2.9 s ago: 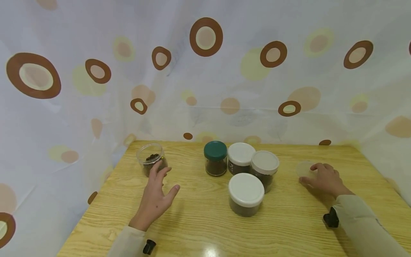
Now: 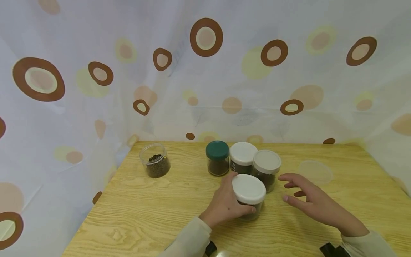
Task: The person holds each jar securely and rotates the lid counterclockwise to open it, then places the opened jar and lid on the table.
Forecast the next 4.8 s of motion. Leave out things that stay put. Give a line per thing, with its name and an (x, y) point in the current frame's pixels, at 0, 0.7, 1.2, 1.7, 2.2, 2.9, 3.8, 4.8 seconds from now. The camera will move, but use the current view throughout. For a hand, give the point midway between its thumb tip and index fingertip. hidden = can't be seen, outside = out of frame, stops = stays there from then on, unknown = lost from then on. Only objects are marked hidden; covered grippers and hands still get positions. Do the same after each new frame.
clear plastic jar of dark pellets: (248, 206) (240, 203) (236, 202) (235, 202) (236, 202) (236, 205) (233, 208) (234, 208)
white ribbed screw lid: (249, 188) (247, 194) (246, 194) (248, 197) (252, 196) (253, 200) (250, 203) (249, 203)
left hand: (249, 186) (250, 192) (248, 190) (250, 193) (245, 196) (246, 199) (244, 203) (242, 201)
right hand: (281, 184) (275, 188) (260, 188) (250, 189) (251, 191) (251, 189) (247, 195) (253, 190)

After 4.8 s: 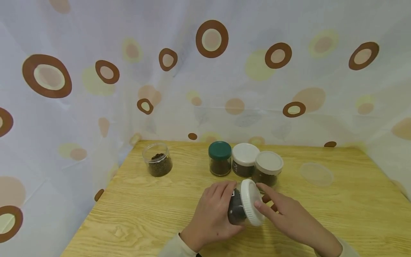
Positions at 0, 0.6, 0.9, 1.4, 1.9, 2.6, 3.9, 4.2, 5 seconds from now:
right hand: (256, 189) (253, 192) (252, 196) (251, 198) (255, 189) (250, 199) (251, 192) (250, 197) (252, 196)

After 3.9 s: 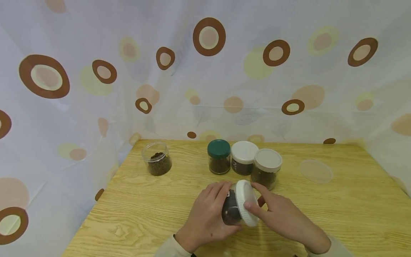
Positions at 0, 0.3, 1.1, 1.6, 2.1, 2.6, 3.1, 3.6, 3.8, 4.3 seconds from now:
right hand: (249, 190) (248, 196) (250, 194) (250, 189) (246, 199) (249, 197) (254, 188) (248, 194) (246, 200) (247, 202)

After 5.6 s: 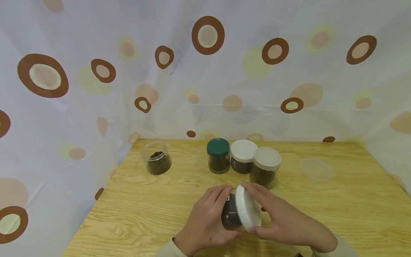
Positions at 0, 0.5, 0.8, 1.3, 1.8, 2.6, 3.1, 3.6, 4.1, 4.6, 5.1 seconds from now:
clear plastic jar of dark pellets: (231, 211) (230, 212) (230, 211) (230, 211) (227, 211) (229, 212) (232, 207) (230, 205) (218, 197) (191, 188) (158, 185)
white ribbed screw lid: (248, 207) (248, 207) (248, 206) (247, 207) (245, 206) (248, 205) (252, 197) (259, 193) (258, 196) (263, 199) (283, 202)
left hand: (242, 206) (242, 206) (242, 205) (242, 205) (240, 205) (242, 204) (236, 200) (233, 197) (221, 189) (194, 182) (162, 179)
right hand: (247, 199) (247, 200) (249, 195) (249, 189) (243, 201) (248, 201) (253, 192) (261, 187) (259, 191) (263, 194) (281, 196)

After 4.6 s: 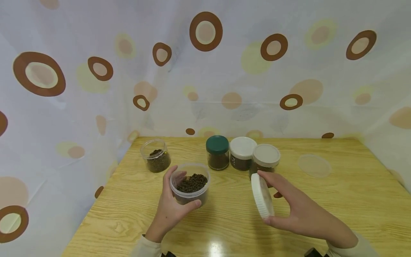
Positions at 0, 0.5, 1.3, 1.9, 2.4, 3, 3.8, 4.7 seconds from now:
clear plastic jar of dark pellets: (190, 186) (157, 184) (147, 180) stops
white ribbed screw lid: (262, 196) (282, 199) (293, 200) (295, 202) (308, 200) (318, 192) (315, 189) (319, 188)
left hand: (194, 180) (161, 177) (150, 176) (146, 178) (151, 176) (172, 175) (180, 181) (183, 183)
right hand: (262, 191) (280, 194) (291, 196) (293, 197) (304, 194) (314, 187) (313, 185) (315, 182)

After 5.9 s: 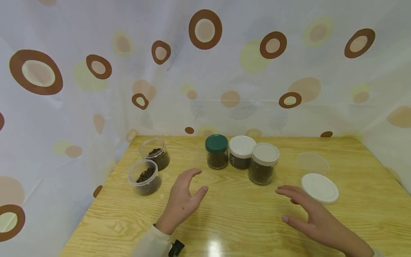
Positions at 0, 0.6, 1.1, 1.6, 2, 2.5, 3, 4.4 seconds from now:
glass jar with beige lid: (264, 163) (264, 163) (264, 163) (266, 163) (265, 166) (264, 169) (264, 170) (233, 182)
left hand: (210, 176) (245, 161) (265, 155) (268, 153) (268, 158) (267, 162) (266, 165) (238, 183)

